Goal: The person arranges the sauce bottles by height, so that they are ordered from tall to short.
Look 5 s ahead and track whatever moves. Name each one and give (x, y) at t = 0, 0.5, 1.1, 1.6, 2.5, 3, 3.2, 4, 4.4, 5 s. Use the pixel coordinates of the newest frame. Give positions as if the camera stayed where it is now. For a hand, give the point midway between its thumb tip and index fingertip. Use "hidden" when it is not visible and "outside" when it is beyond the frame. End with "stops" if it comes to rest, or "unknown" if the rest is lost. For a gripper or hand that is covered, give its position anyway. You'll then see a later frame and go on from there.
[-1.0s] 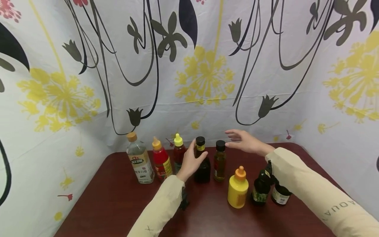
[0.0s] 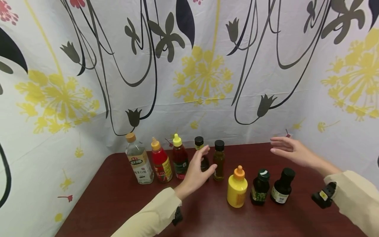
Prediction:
yellow squeeze bottle with orange cap: (237, 189) (237, 189) (239, 189) (238, 189) (240, 175) (240, 170) (239, 169) (239, 165) (239, 163) (238, 162)
left hand: (216, 155) (245, 170) (248, 176) (248, 176) (249, 161) (250, 158) (249, 158) (246, 153) (245, 152) (245, 146)
right hand: (275, 144) (284, 162) (287, 173) stops

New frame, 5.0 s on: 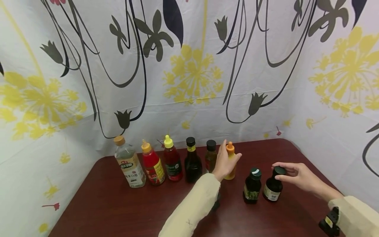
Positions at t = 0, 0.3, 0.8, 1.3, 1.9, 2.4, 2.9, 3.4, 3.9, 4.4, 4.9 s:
short dark jar with green label and green-white lid: (252, 186) (252, 186) (252, 186) (253, 186) (253, 186) (253, 186) (253, 186) (255, 183) (250, 174) (248, 168) (248, 165)
left hand: (236, 146) (239, 148) (255, 162) (264, 177) (262, 178) (262, 177) (262, 177) (266, 174) (261, 166) (257, 160) (257, 157)

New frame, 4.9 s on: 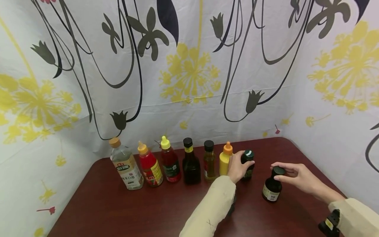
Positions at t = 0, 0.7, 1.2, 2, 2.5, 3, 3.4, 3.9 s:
short dark bottle with white label: (273, 184) (273, 184) (273, 185) (269, 168) (263, 165) stops
right hand: (277, 171) (277, 172) (276, 172) (270, 153) (265, 150) stops

